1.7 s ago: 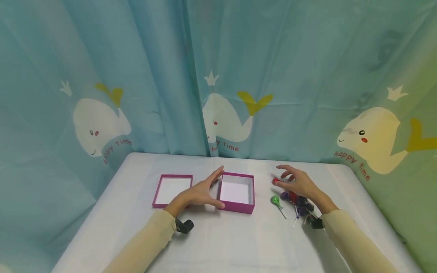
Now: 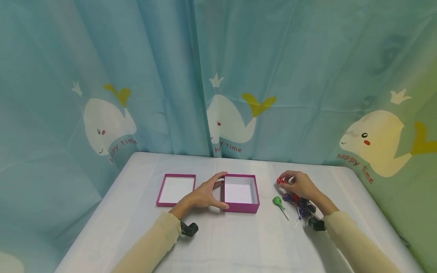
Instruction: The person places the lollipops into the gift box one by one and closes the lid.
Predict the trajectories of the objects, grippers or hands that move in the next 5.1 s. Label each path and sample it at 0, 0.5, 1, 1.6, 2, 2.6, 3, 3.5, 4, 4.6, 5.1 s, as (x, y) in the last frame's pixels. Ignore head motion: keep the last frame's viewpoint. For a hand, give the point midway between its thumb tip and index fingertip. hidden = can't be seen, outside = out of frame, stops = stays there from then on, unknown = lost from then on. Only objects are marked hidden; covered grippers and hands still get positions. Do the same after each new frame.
red lollipop: (281, 180) (276, 175) (262, 173) (250, 173) (240, 176) (231, 184) (230, 186) (231, 193) stops
right hand: (280, 183) (274, 178) (261, 175) (249, 176) (238, 178) (232, 187) (230, 189) (230, 187) (254, 175) (282, 184) (281, 195)

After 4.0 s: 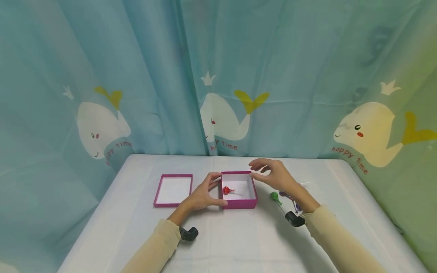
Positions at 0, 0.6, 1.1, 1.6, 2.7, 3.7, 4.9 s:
green lollipop: (274, 196) (274, 196) (274, 196) (274, 195) (274, 192) (243, 167) (235, 180)
right hand: (250, 172) (278, 180) (278, 190) (274, 194) (275, 194) (243, 169) (235, 181)

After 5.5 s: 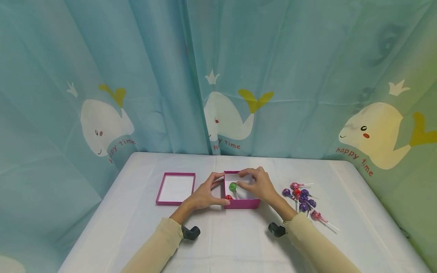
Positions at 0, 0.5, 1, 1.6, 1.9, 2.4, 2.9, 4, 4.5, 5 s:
purple lollipop: (305, 193) (305, 193) (305, 193) (305, 193) (305, 193) (305, 193) (305, 193) (308, 188) (289, 179) (267, 176)
right hand: (238, 180) (241, 180) (264, 179) (300, 187) (314, 197) (320, 200) (307, 189) (309, 189) (288, 181) (266, 177)

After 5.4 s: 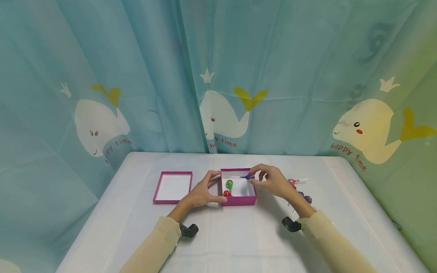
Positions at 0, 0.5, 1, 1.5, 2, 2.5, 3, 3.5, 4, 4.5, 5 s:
purple lollipop: (250, 177) (245, 181) (244, 184) (240, 186) stops
right hand: (249, 179) (244, 183) (243, 186) (242, 187) (244, 184) (261, 181) (283, 180) (296, 180) (290, 180) (290, 183) (290, 183)

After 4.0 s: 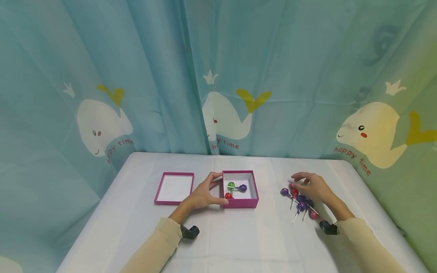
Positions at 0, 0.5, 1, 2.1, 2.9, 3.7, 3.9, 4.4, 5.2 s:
pink lollipop: (292, 186) (292, 186) (291, 185) (271, 171) (240, 175) (234, 183) (233, 183) (235, 195) (235, 195)
right hand: (292, 183) (293, 186) (292, 186) (271, 173) (240, 177) (233, 184) (233, 185) (234, 182) (269, 181)

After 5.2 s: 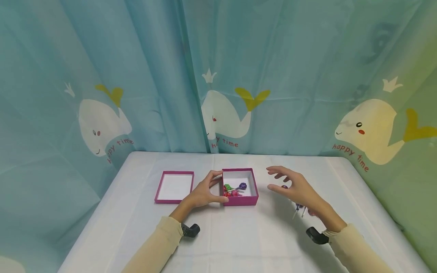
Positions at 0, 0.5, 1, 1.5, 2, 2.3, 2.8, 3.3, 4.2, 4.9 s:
pink lollipop: (312, 212) (312, 212) (312, 212) (313, 209) (313, 209) (314, 208) (317, 190) (299, 169) (250, 161) (237, 175)
right hand: (268, 179) (301, 194) (316, 206) (314, 210) (314, 211) (316, 211) (318, 193) (300, 172) (250, 165) (237, 177)

